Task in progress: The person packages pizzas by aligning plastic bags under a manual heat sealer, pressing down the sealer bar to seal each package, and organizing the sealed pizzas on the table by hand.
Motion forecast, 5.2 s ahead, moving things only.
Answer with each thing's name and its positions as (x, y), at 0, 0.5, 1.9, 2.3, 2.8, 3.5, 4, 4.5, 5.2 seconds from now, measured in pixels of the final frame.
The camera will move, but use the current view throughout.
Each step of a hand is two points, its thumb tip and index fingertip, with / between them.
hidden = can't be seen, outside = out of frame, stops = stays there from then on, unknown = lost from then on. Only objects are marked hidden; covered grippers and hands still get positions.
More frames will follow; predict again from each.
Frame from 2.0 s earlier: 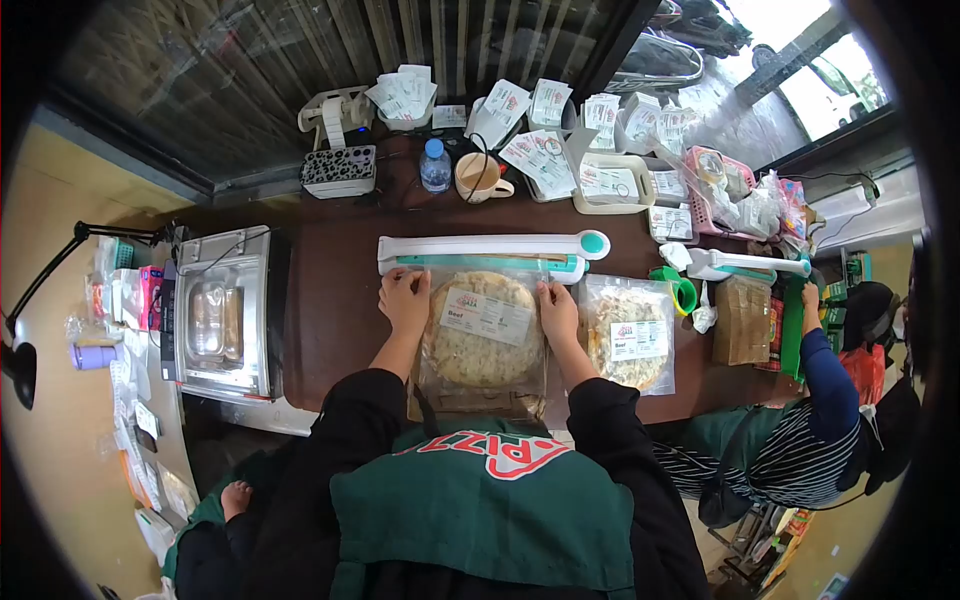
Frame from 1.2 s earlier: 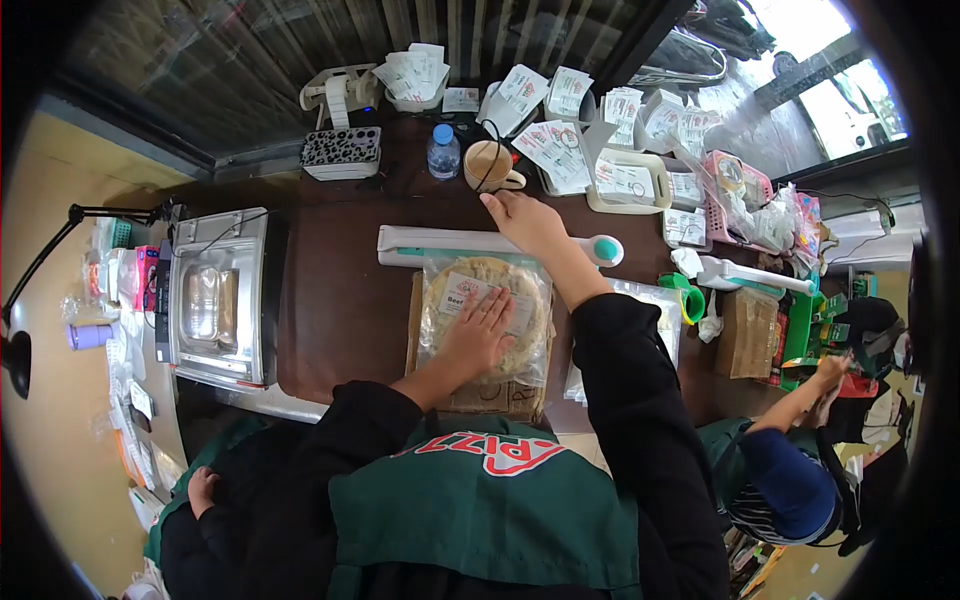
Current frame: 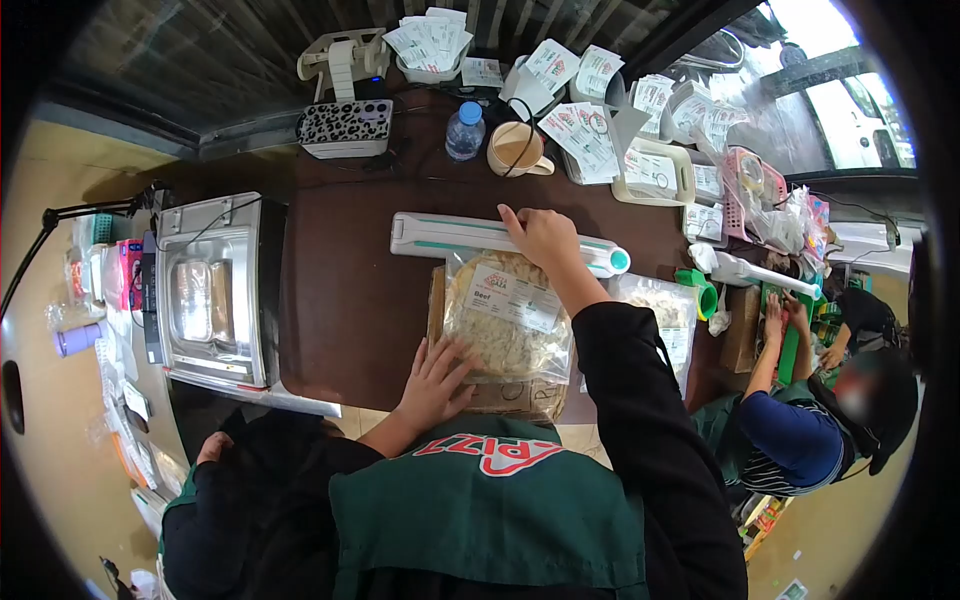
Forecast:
white and teal heat sealer bar: (510, 237) (508, 237) (512, 236) (512, 238) (526, 245) (538, 242) (550, 232) (531, 243) (531, 245)
left hand: (470, 389)/(474, 357) (466, 387)/(473, 356) (456, 383)/(454, 347) (456, 383)/(461, 351) (458, 384)/(463, 349) (458, 381)/(462, 350) (595, 213)/(566, 206) (586, 227)/(556, 233) (585, 222)/(556, 231)
right hand: (504, 210)/(524, 230) (501, 212)/(523, 230) (499, 213)/(524, 232) (498, 214)/(523, 231) (523, 188)/(529, 211) (561, 355)/(559, 366) (558, 373)/(562, 388) stops

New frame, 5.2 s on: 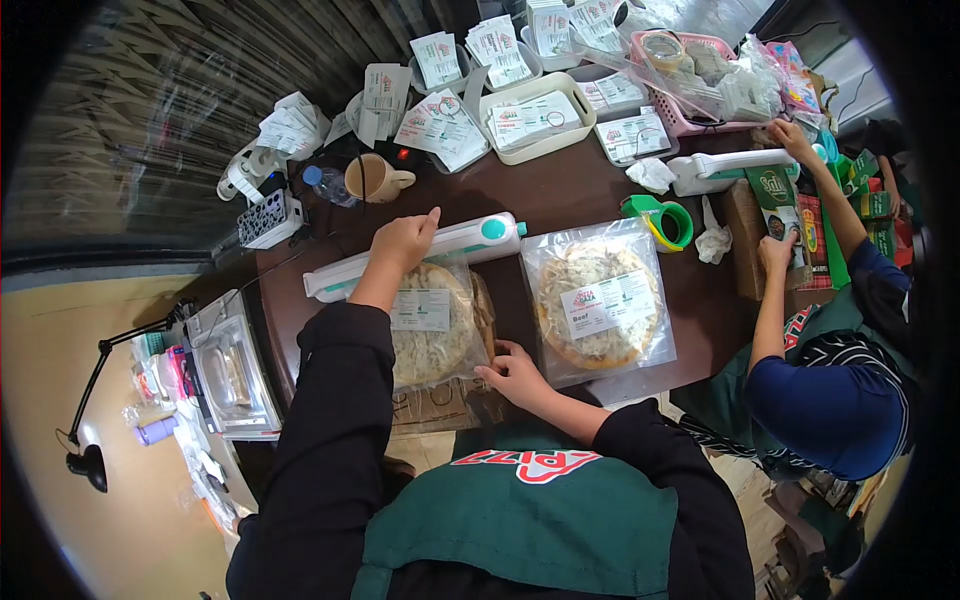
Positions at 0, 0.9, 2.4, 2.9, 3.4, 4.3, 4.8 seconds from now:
bagged pizza with white label: (423, 321) (418, 316) (601, 343) (597, 293) (597, 303) (562, 300) (562, 300)
white and teal heat sealer bar: (414, 253) (400, 240) (390, 232) stops
left hand: (436, 212)/(430, 231) (375, 213)/(399, 210) (473, 350)/(525, 320) (524, 253)/(535, 256) (543, 321)/(513, 286) (300, 448)/(292, 436) (271, 454)/(271, 445)
right hand: (479, 372)/(496, 383) (476, 372)/(498, 380) (664, 440)/(666, 455) (683, 363)/(677, 377) (656, 328)/(678, 301) (558, 298)/(588, 264) (351, 374)/(354, 343)

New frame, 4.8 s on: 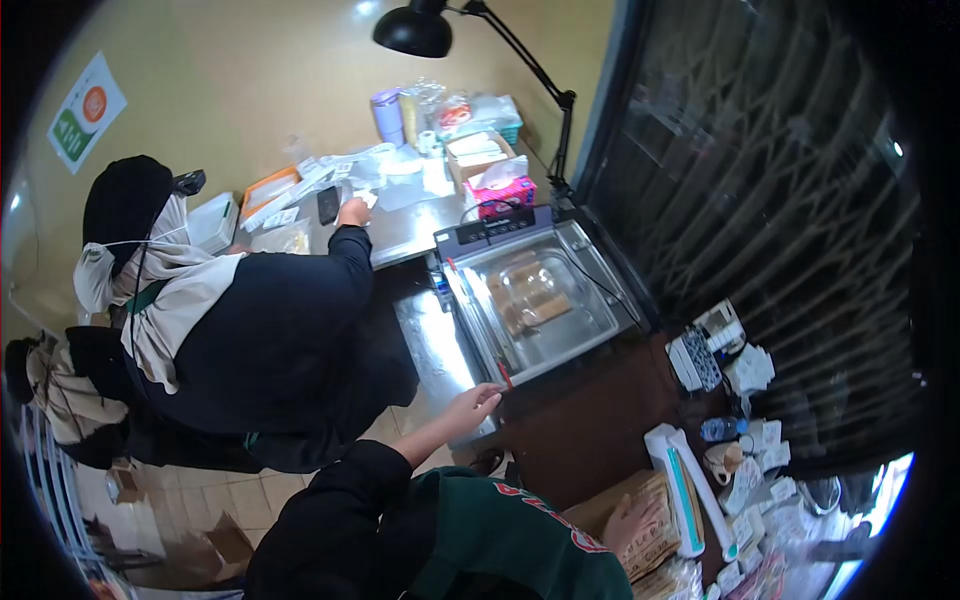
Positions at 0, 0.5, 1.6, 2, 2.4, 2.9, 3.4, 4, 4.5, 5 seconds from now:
bagged pizza with white label: (282, 242) (282, 242) (282, 242) (282, 242) (282, 242) (282, 242) (282, 242) (282, 242) (282, 242) (423, 352)
left hand: (497, 398)/(499, 388) (481, 397)/(483, 389) (498, 393)/(501, 379) (499, 399)/(503, 382) (500, 398)/(502, 381) (457, 328)/(444, 309) (412, 295)/(406, 285) (386, 286)/(384, 275) (295, 297)/(267, 291) (373, 321)/(403, 343)
right hand: (626, 499)/(647, 494) (572, 481)/(579, 480) (573, 485)/(580, 484) (572, 482)/(578, 483) (572, 480)/(578, 481) (557, 368)/(563, 356) (502, 278)/(494, 282) (475, 284)/(472, 290) (485, 246)/(475, 258) (473, 332)/(471, 322)

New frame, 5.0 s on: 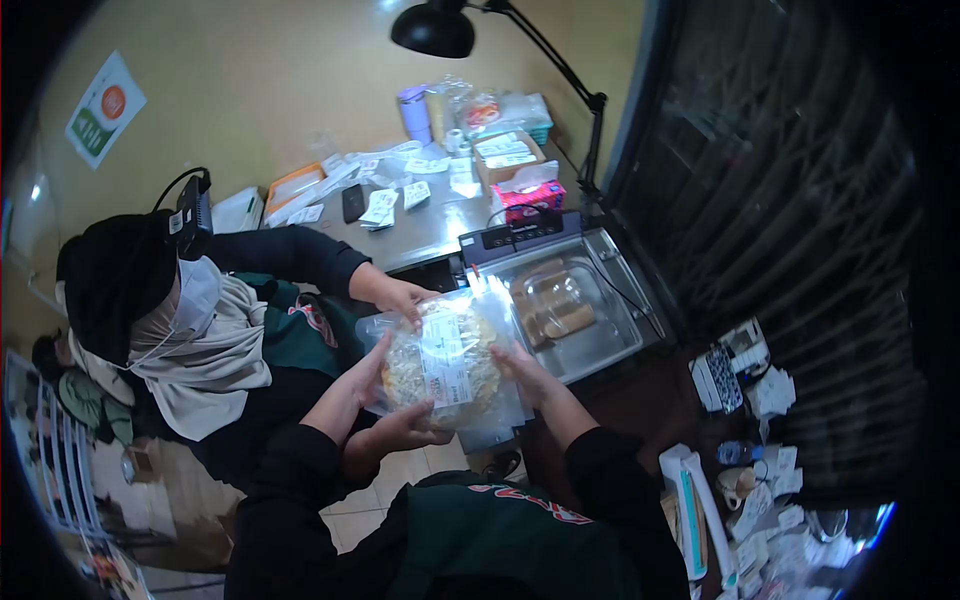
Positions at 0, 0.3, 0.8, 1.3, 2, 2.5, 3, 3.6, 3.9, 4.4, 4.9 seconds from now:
white and teal heat sealer bar: (710, 513) (710, 513) (710, 513) (710, 513) (710, 513) (710, 513) (710, 513) (710, 513) (710, 513) (718, 534) (696, 519)
bagged pizza with white label: (441, 363) (482, 367) (637, 476) (625, 478) (639, 493) outside outside (664, 564) (671, 560) (684, 561) (683, 558)
left hand: (390, 331)/(420, 354) (441, 330)/(454, 339) (593, 458)/(590, 464) (566, 497)/(552, 507) (596, 453)/(579, 454) outside/(683, 597) (682, 519)/(687, 532) (677, 495)/(667, 491) (686, 489)/(670, 485) (657, 583)/(683, 558) (663, 573)/(684, 553)
right hand: (491, 348)/(491, 335) (533, 367)/(532, 347) (661, 450)/(660, 441) (615, 467)/(646, 448) (620, 524)/(631, 515) outside/(688, 575) outside (683, 568)/(674, 572) (691, 566)/(681, 568) (755, 532)/(752, 528) (721, 510)/(702, 522)

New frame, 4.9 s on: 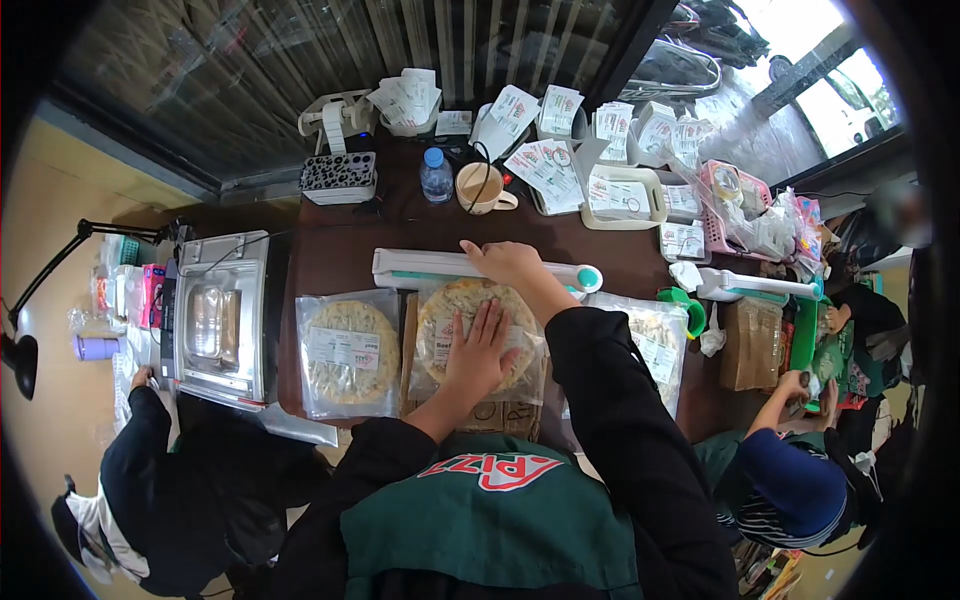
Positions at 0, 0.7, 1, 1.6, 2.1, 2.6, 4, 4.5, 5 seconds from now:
left hand: (515, 350)/(504, 312) (521, 404)/(526, 366) (493, 353)/(480, 312) (465, 383)/(452, 341) (458, 388)/(443, 351) (456, 388)/(442, 352) stops
right hand: (466, 244)/(486, 265) (473, 245)/(493, 265) (473, 245)/(493, 265) (473, 245)/(493, 263) (472, 245)/(493, 264) (470, 246)/(492, 263) (454, 245)/(483, 260) (455, 245)/(484, 257) (458, 252)/(478, 246)

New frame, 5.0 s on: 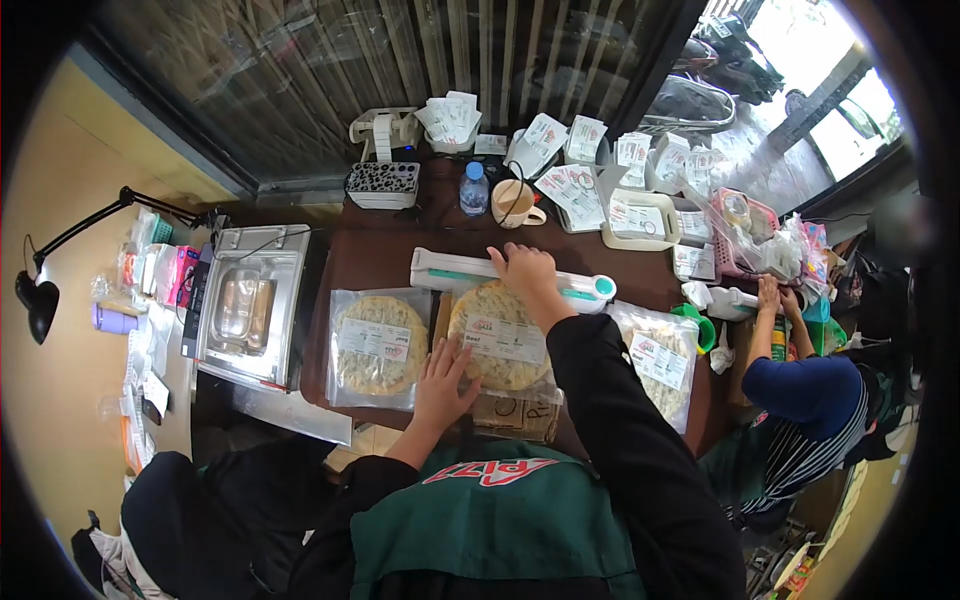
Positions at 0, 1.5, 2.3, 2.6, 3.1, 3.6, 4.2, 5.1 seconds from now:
bagged pizza with white label: (502, 336) (654, 372) stops
bagged pizza with white label: (379, 346) (379, 346) (380, 344) (382, 344) (368, 351) (501, 429) (508, 367) (502, 338)
left hand: (477, 380)/(466, 347) (618, 422)/(612, 416) (340, 374)/(324, 370) (337, 386)/(342, 397) (359, 372)/(357, 367) (497, 409)/(481, 415) (454, 311)/(465, 315) (453, 280)/(447, 283)
right hand: (492, 254)/(509, 252) (715, 354)/(715, 356) (639, 364)/(662, 341) (614, 363)/(631, 334) (483, 396)/(485, 365) (516, 428)/(503, 420) (583, 329)/(569, 325) (565, 299)/(566, 307)

